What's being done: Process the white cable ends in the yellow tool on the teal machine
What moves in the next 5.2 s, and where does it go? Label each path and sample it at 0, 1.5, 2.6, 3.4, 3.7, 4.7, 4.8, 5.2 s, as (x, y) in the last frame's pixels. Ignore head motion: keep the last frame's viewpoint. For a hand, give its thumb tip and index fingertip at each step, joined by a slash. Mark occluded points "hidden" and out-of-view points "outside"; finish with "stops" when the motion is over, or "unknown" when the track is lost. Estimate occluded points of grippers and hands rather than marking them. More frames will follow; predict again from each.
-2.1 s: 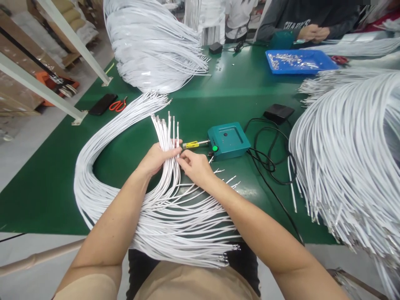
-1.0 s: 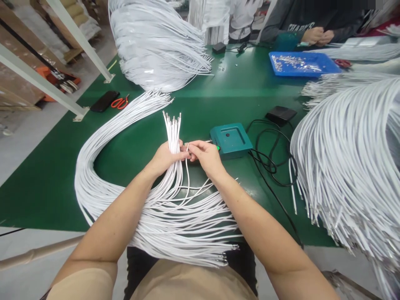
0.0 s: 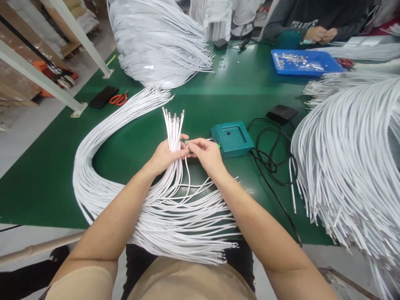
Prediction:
right hand: (189, 143)/(189, 146) (206, 135)/(207, 125) (181, 159)/(187, 166) (194, 138)/(192, 148) (192, 140)/(192, 150) (199, 139)/(197, 138) (200, 139)/(199, 142) (200, 142)/(197, 142)

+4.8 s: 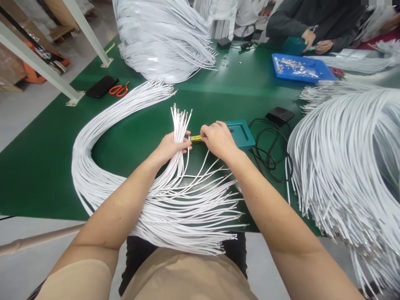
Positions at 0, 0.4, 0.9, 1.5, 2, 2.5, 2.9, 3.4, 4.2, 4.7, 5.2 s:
single white cable: (188, 165) (187, 166) (188, 166) (183, 154) hidden hidden hidden hidden hidden hidden hidden
right hand: (205, 135)/(203, 137) (205, 137)/(202, 137) (204, 133)/(203, 127) (175, 164)/(180, 165) (187, 195)/(189, 200) (190, 139)/(194, 143) (193, 137)/(195, 136) (196, 136)/(193, 139) (198, 133)/(197, 140) (195, 140)/(192, 144) (194, 134)/(192, 141)

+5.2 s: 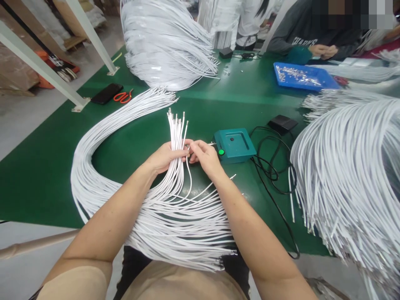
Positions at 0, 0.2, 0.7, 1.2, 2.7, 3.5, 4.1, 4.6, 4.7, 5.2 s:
left hand: (189, 153)/(192, 143) (190, 152)/(192, 143) (187, 150)/(187, 140) (188, 151)/(188, 142) (184, 149)/(184, 140) (184, 151)/(182, 140) (184, 150)/(181, 141) (184, 151)/(188, 139) stops
right hand: (192, 143)/(190, 149) (192, 147)/(191, 152) (202, 145)/(200, 144) (204, 145)/(201, 147) (186, 141)/(186, 145) (190, 139)/(186, 141) (187, 144)/(187, 146) (187, 147)/(188, 149) (188, 147)/(190, 150) (196, 142)/(195, 142)

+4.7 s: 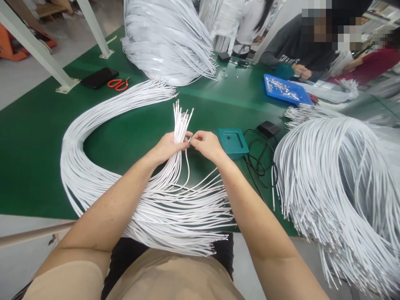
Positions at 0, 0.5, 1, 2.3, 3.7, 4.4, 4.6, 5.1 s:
single white cable: (189, 171) (187, 171) (187, 172) (186, 156) hidden hidden hidden hidden
left hand: (188, 145)/(191, 135) (185, 145)/(188, 135) (186, 144)/(187, 137) (188, 143)/(186, 131) (201, 148)/(193, 144) (199, 148)/(192, 144) (200, 149)/(193, 145) (198, 147)/(192, 140)
right hand: (191, 141)/(192, 143) (198, 137)/(197, 137) (201, 143)/(199, 141) (175, 176)/(175, 178) (199, 139)/(199, 141) (203, 132)/(200, 143) (201, 134)/(201, 145) (201, 135)/(199, 142)

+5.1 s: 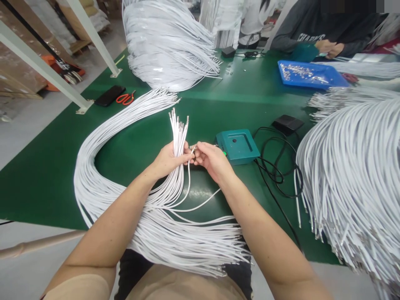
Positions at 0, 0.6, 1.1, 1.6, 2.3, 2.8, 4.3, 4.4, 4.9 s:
single white cable: (189, 183) (186, 183) (187, 184) (186, 184) (187, 183) (187, 182) (202, 206) stops
left hand: (194, 156)/(189, 149) (190, 154)/(193, 144) (191, 157)/(192, 143) (190, 155)/(189, 144) (192, 155)/(189, 145) (189, 153)/(186, 143) (198, 155)/(191, 153) (198, 155)/(191, 152) (202, 161)/(197, 156)
right hand: (197, 143)/(196, 151) (194, 150)/(193, 156) (193, 143)/(191, 151) (197, 147)/(196, 145) (205, 146)/(204, 147) (214, 140)/(217, 127) (198, 147)/(197, 151) (198, 147)/(197, 150) (199, 144)/(200, 155)

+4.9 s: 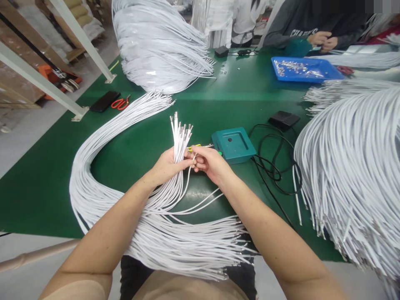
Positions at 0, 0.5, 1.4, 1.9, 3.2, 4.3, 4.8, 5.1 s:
single white cable: (188, 183) (186, 182) (183, 180) (185, 179) (197, 193) stops
single white cable: hidden hidden hidden hidden (183, 171) (189, 181) stops
left hand: (196, 162)/(192, 158) (191, 159)/(185, 154) (185, 156)/(185, 145) (186, 155)/(185, 147) (186, 158)/(185, 150) (190, 156)/(183, 152) stops
right hand: (192, 145)/(194, 156) (193, 145)/(195, 155) (200, 145)/(200, 147) (199, 149)/(199, 148) (188, 147)/(188, 149) (189, 148)/(189, 151) (192, 143)/(192, 154) (191, 147)/(194, 155)

